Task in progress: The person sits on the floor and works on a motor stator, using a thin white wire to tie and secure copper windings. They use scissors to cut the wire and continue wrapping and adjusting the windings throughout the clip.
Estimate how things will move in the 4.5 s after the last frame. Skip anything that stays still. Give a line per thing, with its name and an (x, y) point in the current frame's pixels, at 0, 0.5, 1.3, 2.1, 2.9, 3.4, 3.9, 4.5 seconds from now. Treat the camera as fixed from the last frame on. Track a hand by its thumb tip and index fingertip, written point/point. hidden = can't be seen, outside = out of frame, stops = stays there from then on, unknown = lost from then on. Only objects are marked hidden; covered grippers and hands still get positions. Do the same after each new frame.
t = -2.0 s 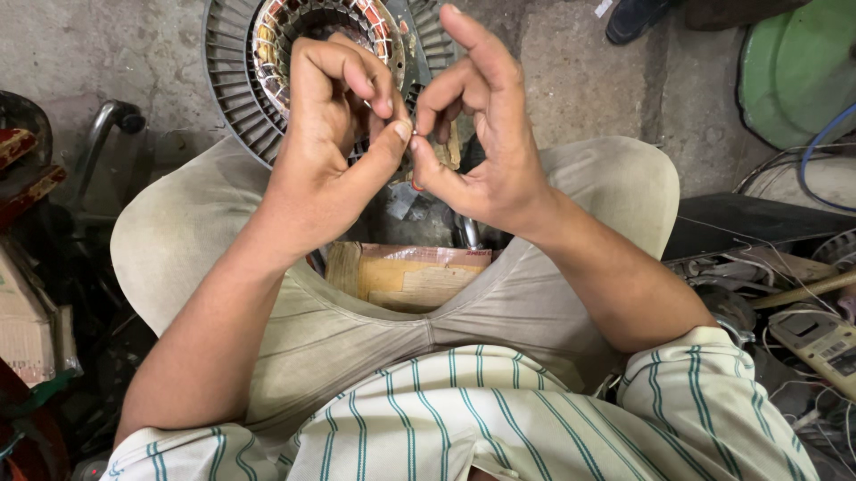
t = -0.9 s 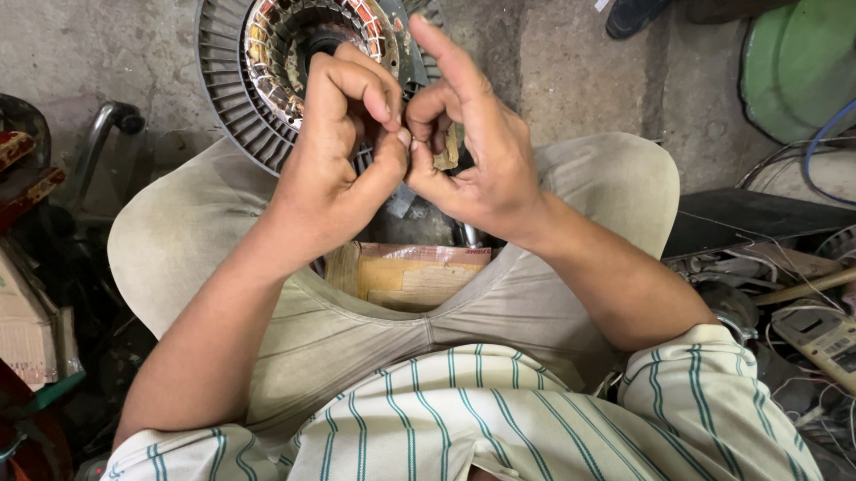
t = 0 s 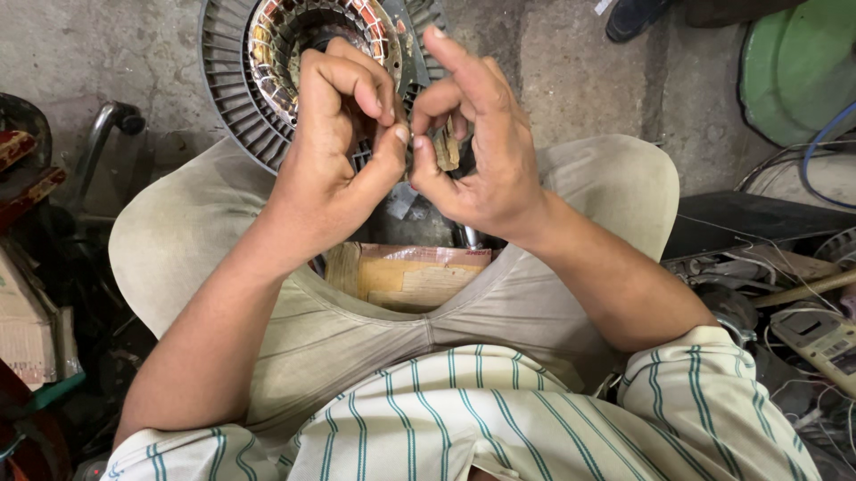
short white tie wire: (409, 134) (415, 124) (406, 126) (401, 123) (400, 111) (395, 121) (386, 115) (376, 108)
left hand: (403, 132)/(370, 114) (409, 130)/(366, 106) (399, 133)/(350, 93) (390, 124)/(331, 78) (386, 115)/(332, 83) (391, 121)/(345, 88) (383, 124)/(349, 84) (384, 129)/(346, 100)
right hand: (418, 133)/(450, 39) (417, 127)/(442, 51) (405, 135)/(427, 65) (413, 121)/(442, 34) (427, 92)/outside (403, 125)/(421, 25) (406, 129)/(406, 25) (392, 151)/(367, 82)

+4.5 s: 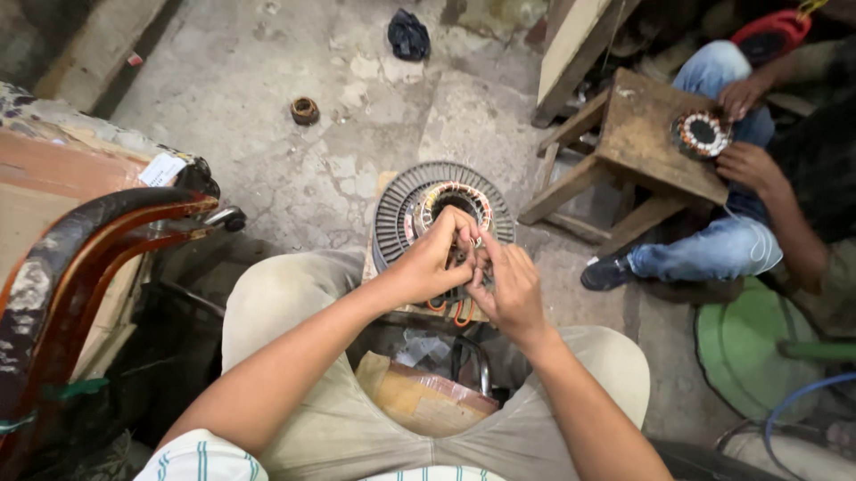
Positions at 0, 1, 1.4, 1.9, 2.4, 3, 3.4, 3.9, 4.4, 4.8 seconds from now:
short white tie wire: (477, 244) hidden hidden hidden hidden hidden hidden hidden hidden (496, 215)
left hand: (474, 258)/(466, 234) (465, 244)/(449, 219) (470, 245)/(462, 217) (487, 244)/(469, 202) (491, 241)/(475, 200) (494, 247)/(481, 206) (493, 239)/(483, 202) (486, 231)/(484, 199) (484, 213)/(471, 185) (487, 216)/(463, 186)
right hand: (471, 273)/(485, 229) (472, 255)/(479, 225) (477, 255)/(485, 225) (484, 247)/(505, 209) (479, 246)/(506, 214) (484, 250)/(511, 195) (484, 245)/(518, 190) (485, 242)/(519, 198) (528, 234)/(546, 187) (572, 218)/(580, 190)

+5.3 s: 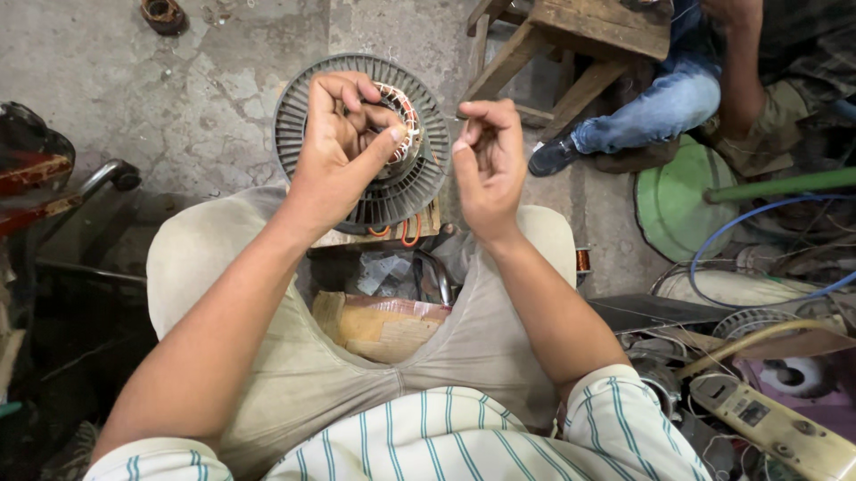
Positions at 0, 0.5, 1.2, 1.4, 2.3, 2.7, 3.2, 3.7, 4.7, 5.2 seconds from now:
red-handled scissors: (396, 228) (396, 228) (407, 228) (410, 228) (512, 133) (487, 122) (493, 108) (438, 204) (416, 200) (413, 200)
short white tie wire: (407, 134) (397, 133) (403, 140) (402, 139) (397, 131) (395, 128) (391, 142) (388, 131) (369, 111) (371, 112)
left hand: (397, 135)/(358, 104) (387, 130)/(349, 104) (395, 143)/(365, 108) (397, 139)/(383, 119) (400, 137)/(393, 131) (382, 129)/(369, 112) (383, 143)/(372, 115) (380, 135)/(369, 112) (362, 117)/(360, 94) (357, 112)/(353, 101)
right hand: (457, 140)/(466, 115) (482, 124)/(480, 127) (389, 229)/(404, 218) (416, 220)/(434, 203) (482, 147)/(465, 146) (468, 162)/(475, 114) (502, 153)/(456, 134) (497, 252)/(421, 242) (471, 244)/(405, 239) (478, 238)/(409, 246)

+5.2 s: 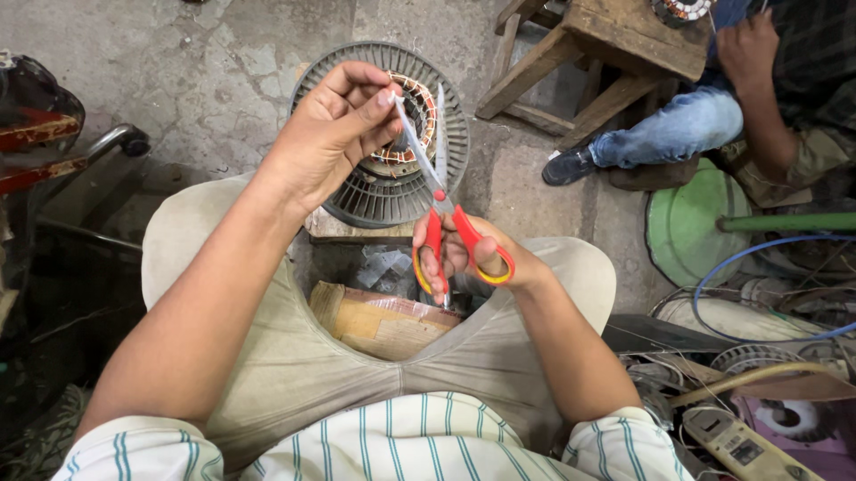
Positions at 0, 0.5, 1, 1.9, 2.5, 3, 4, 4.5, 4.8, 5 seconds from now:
red-handled scissors: (441, 200) (442, 202) (436, 203) (432, 207) (444, 205) (442, 208) (448, 225) (435, 214) stops
short white tie wire: (397, 99) (397, 101) (390, 114) (386, 122) (408, 115) (405, 121) (370, 101) (380, 99) (391, 106) (391, 107)
left hand: (383, 97)/(379, 85) (384, 99)/(378, 88) (381, 112)/(379, 101) (378, 119)/(379, 109) (387, 123)/(390, 109) (393, 121)/(390, 107) (365, 98)/(369, 93) (373, 101)/(379, 97) stops
right hand: (499, 246)/(420, 245) (499, 247)/(420, 245) (462, 260)/(424, 241) (450, 261)/(429, 252) (495, 245)/(441, 254) (492, 251)/(438, 260) (508, 267)/(445, 272) (500, 253)/(430, 269) stops

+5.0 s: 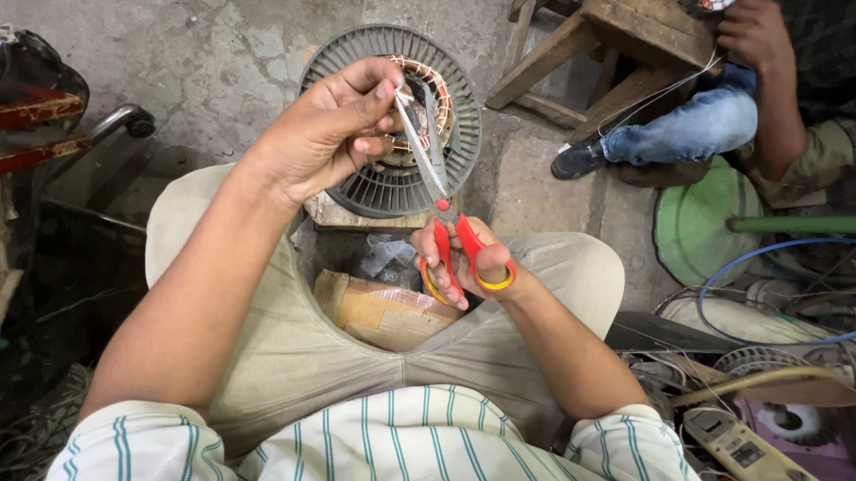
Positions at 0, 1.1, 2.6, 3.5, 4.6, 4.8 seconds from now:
red-handled scissors: (444, 208) (441, 209) (470, 208) (450, 203) (449, 182) (510, 144)
short white tie wire: (401, 95) (401, 97) (416, 107) (413, 100) (419, 113) (462, 188)
left hand: (384, 91)/(394, 87) (389, 93)/(393, 93) (409, 105)/(415, 100) (419, 123)/(415, 120) (426, 163)/(406, 156) (431, 197)/(428, 184)
right hand: (512, 252)/(438, 265) (505, 254)/(433, 264) (539, 237)/(466, 264) (419, 251)/(454, 199) (505, 222)/(435, 230) (567, 166)/(496, 195)

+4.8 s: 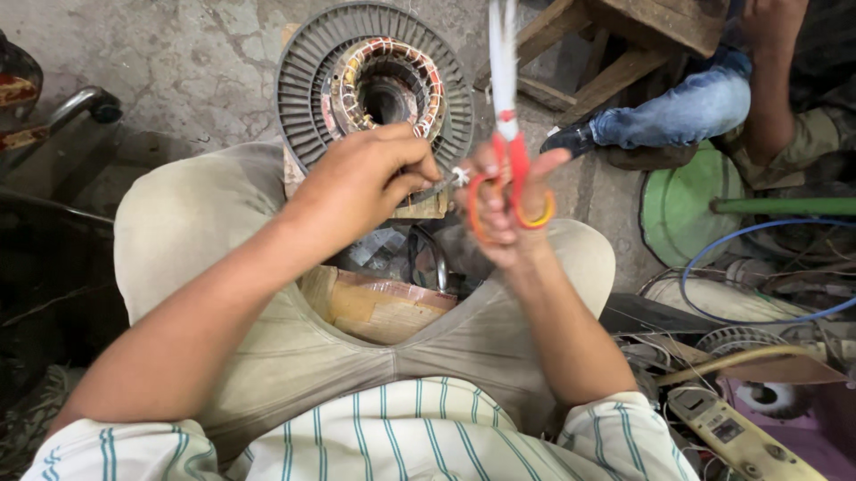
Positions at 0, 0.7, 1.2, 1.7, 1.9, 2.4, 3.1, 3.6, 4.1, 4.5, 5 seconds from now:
red-handled scissors: (507, 128) (483, 188) (479, 183) (488, 175) (484, 142) (435, 137) (449, 127) stops
short white tie wire: (457, 175) (400, 65) (403, 74) (407, 76) (412, 71) (430, 92) (454, 133) (452, 156) (500, 174) (479, 176) hidden
left hand: (425, 186)/(422, 172) (402, 126)/(404, 84) (405, 134)/(399, 80) (402, 132)/(402, 85) (392, 103)/(385, 86) (398, 117)/(403, 109) (436, 154)/(439, 138) (411, 106)/(430, 113) (416, 128)/(428, 119) (365, 91)/(378, 89) (318, 31)/(313, 52)
right hand: (566, 150)/(492, 181) (578, 199)/(491, 253) (573, 197)/(488, 248) (579, 195)/(486, 238) (457, 177)/(490, 158) (436, 176)/(453, 151) (463, 141)/(461, 129) (463, 154)/(463, 159) (512, 164)/(509, 180) (487, 173)/(488, 186) (554, 127)/(586, 89)

